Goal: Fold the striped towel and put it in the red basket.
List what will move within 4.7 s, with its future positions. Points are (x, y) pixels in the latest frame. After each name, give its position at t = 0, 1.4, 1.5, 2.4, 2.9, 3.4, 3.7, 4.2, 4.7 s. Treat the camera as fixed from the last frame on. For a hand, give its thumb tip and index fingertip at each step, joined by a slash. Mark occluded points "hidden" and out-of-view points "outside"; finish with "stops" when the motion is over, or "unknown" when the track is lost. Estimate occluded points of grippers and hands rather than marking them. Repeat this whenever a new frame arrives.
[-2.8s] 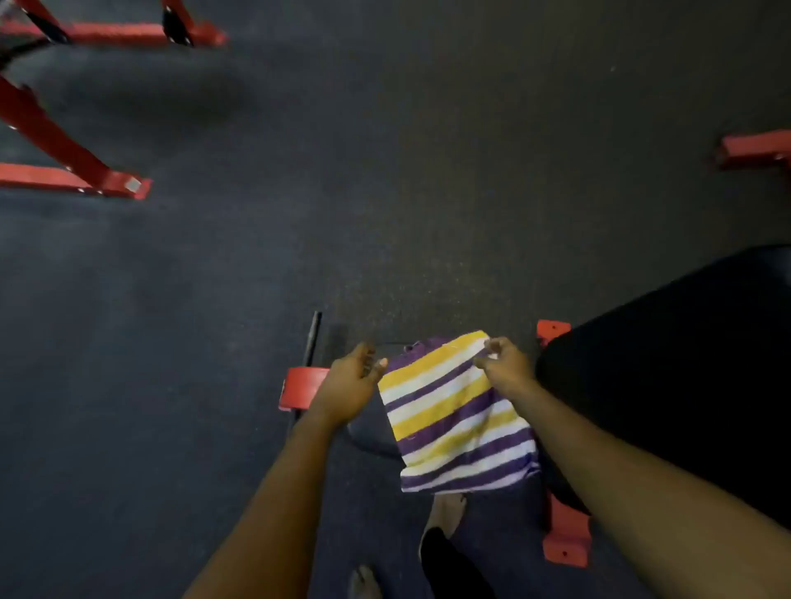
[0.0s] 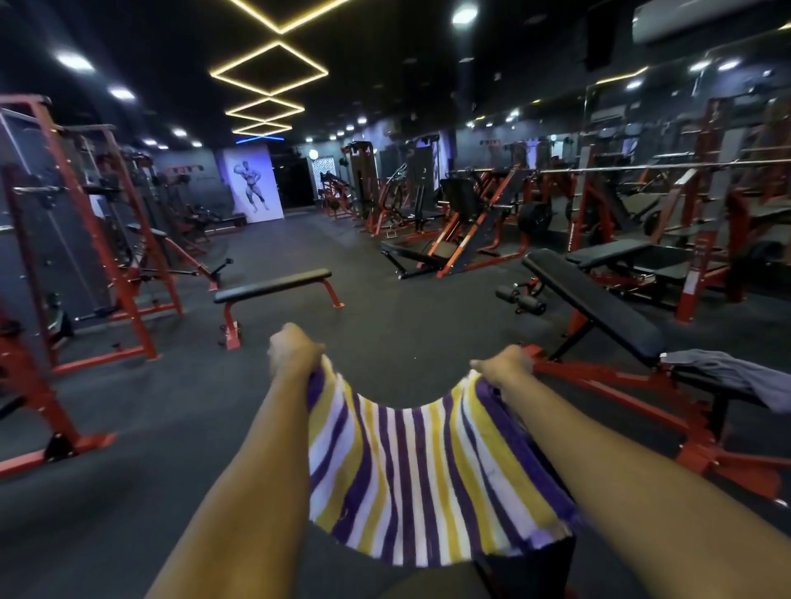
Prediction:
purple, yellow and white striped towel: (426, 482) (431, 421) (432, 418) outside outside outside outside outside outside
left hand: (317, 346)/(298, 346) (415, 343)/(413, 331) (431, 338)/(423, 310) outside/(779, 348) outside outside outside outside outside
right hand: (473, 361)/(496, 368) (428, 385)/(424, 365) (424, 355)/(424, 353) outside outside outside outside outside outside

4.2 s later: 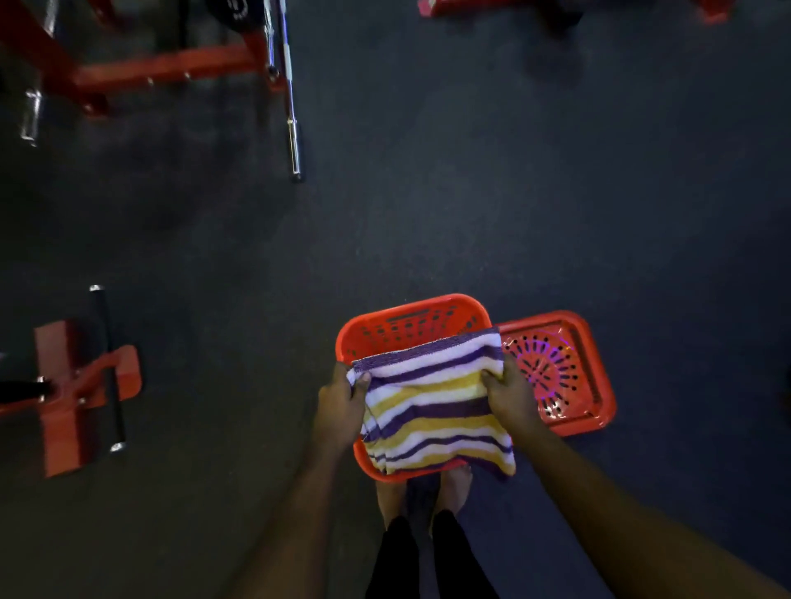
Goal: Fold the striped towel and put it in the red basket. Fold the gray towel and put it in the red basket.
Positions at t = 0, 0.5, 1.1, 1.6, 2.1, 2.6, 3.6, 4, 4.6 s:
purple, yellow and white striped towel: (433, 405) (412, 384) (412, 384) hidden hidden hidden hidden hidden hidden
left hand: (365, 373)/(361, 374) (343, 343)/(335, 335) outside outside outside outside unknown
right hand: (487, 376)/(488, 356) (442, 328)/(444, 320) (63, 324)/(47, 320) outside outside outside outside unknown

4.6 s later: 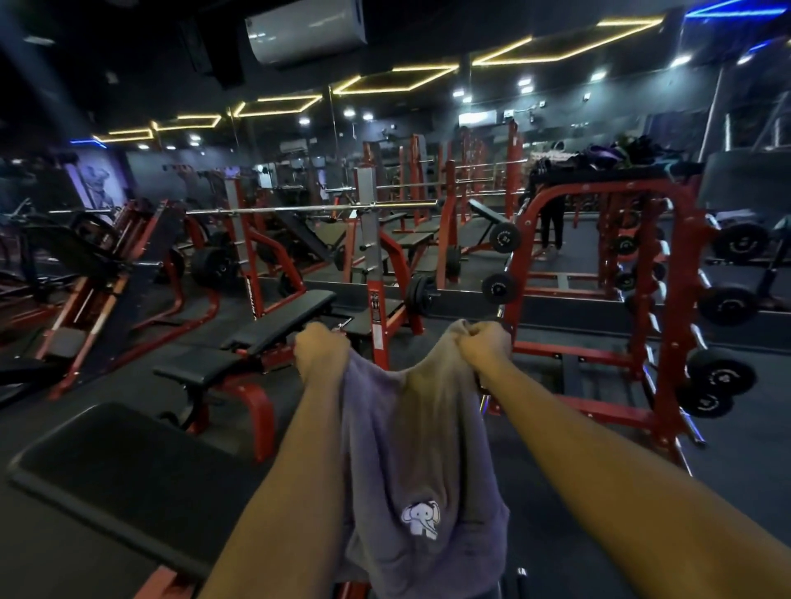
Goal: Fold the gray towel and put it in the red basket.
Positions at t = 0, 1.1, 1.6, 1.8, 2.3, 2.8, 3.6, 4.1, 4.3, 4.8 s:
gray towel with elephant patch: (420, 463) (431, 467) (412, 398) (417, 456) outside outside (457, 562) (559, 476) (647, 511) outside
left hand: (337, 339)/(330, 343) (369, 363)/(364, 367) (346, 366)/(355, 365) (364, 446)/(368, 446) outside (388, 530)/(373, 515) (424, 477)/(415, 478) (515, 412)/(502, 410) (611, 434)/(594, 428) outside
right hand: (462, 329)/(462, 338) (487, 352)/(477, 353) (473, 361)/(468, 360) (482, 444)/(476, 445) outside (461, 527)/(466, 515) (472, 490)/(483, 493) (591, 444)/(607, 441) (719, 495)/(736, 489) outside

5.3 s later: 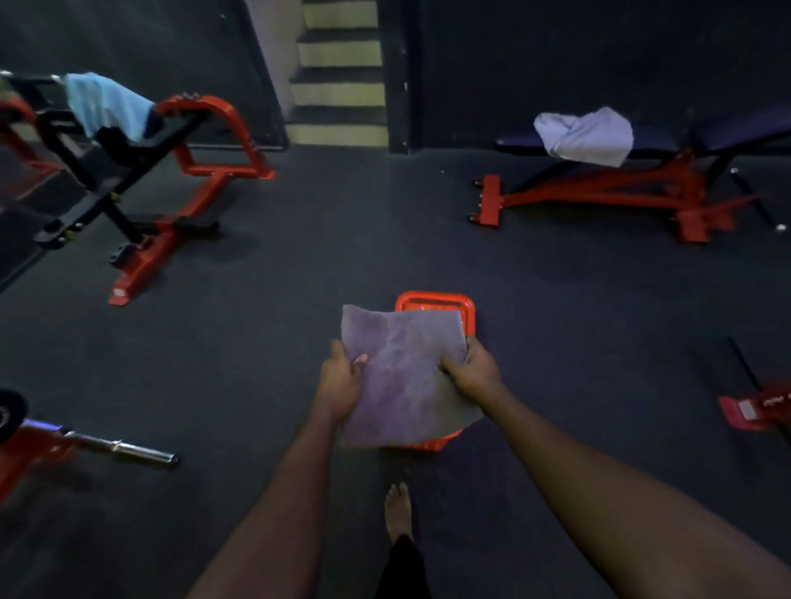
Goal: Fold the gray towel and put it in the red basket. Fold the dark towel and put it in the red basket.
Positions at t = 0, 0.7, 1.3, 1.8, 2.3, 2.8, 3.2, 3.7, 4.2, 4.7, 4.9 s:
gray towel with elephant patch: (403, 375) (416, 407) (416, 407) hidden hidden hidden hidden hidden hidden hidden hidden
left hand: (360, 357)/(347, 359) (382, 300)/(376, 303) (598, 218)/(591, 225) outside outside outside outside outside outside outside outside
right hand: (443, 362)/(452, 352) (448, 323)/(452, 330) (689, 270)/(684, 269) outside outside outside outside outside outside outside outside

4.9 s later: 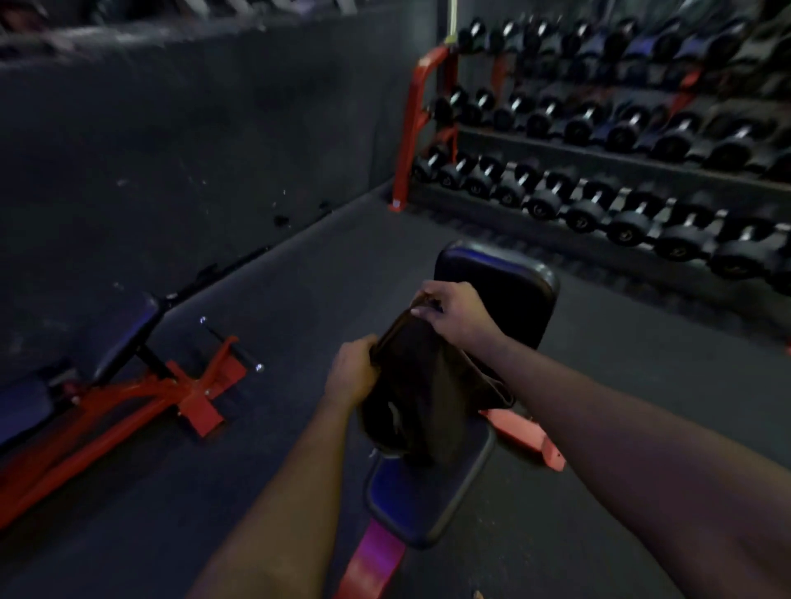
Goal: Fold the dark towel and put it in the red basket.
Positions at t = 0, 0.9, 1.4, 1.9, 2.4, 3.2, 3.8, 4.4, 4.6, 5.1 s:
dark brown towel with white tag: (423, 385) (446, 428) (394, 516) (374, 455) (353, 476) (430, 386) (445, 329) (461, 378) (463, 375) (438, 373)
left hand: (371, 367)/(378, 360) (231, 355)/(217, 382) (357, 378)/(353, 389) (288, 349)/(302, 354) (302, 342)/(324, 371) (398, 374)/(411, 340) (388, 309)/(405, 294) (391, 395)/(401, 375) (404, 377)/(401, 350) (382, 315)/(358, 314)
right hand: (415, 313)/(417, 309) (750, 296)/(762, 290) (412, 366)/(433, 370) (357, 341)/(367, 340) (355, 373)/(368, 372) (464, 294)/(465, 269) (470, 251)/(478, 252) (477, 294)/(469, 290) (483, 304)/(478, 297) (557, 270)/(519, 279)

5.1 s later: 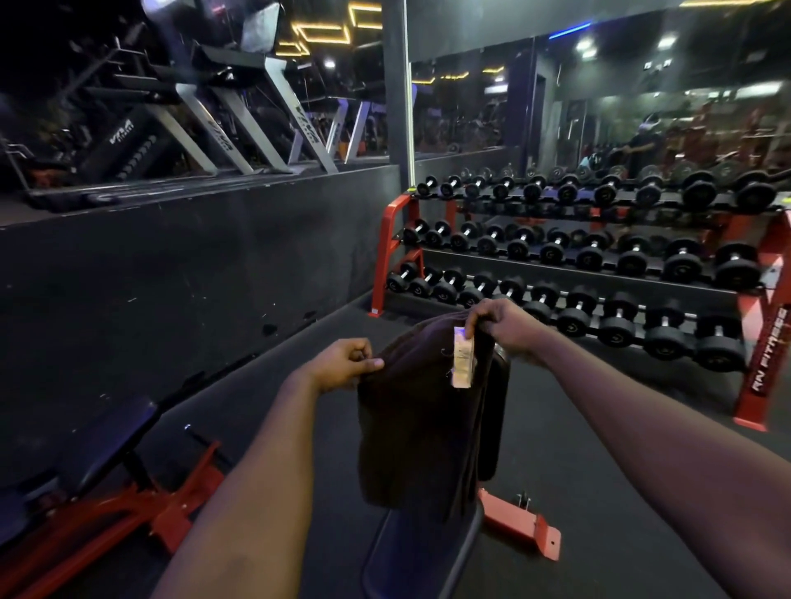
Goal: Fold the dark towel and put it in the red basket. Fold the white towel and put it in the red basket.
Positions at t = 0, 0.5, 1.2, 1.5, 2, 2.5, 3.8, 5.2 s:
dark brown towel with white tag: (423, 417) (463, 415) (412, 397) (424, 459) (420, 518) (416, 533) hidden hidden
left hand: (383, 366)/(367, 366) (397, 417)/(399, 408) (354, 356)/(360, 356) (370, 471)/(376, 469) (384, 503)/(379, 498) (387, 531)/(374, 540) unknown
right hand: (490, 331)/(467, 337) (445, 326)/(437, 314) (462, 345)/(451, 340) (470, 467)/(467, 463) (455, 497)/(452, 488) (434, 522)/(445, 528) unknown

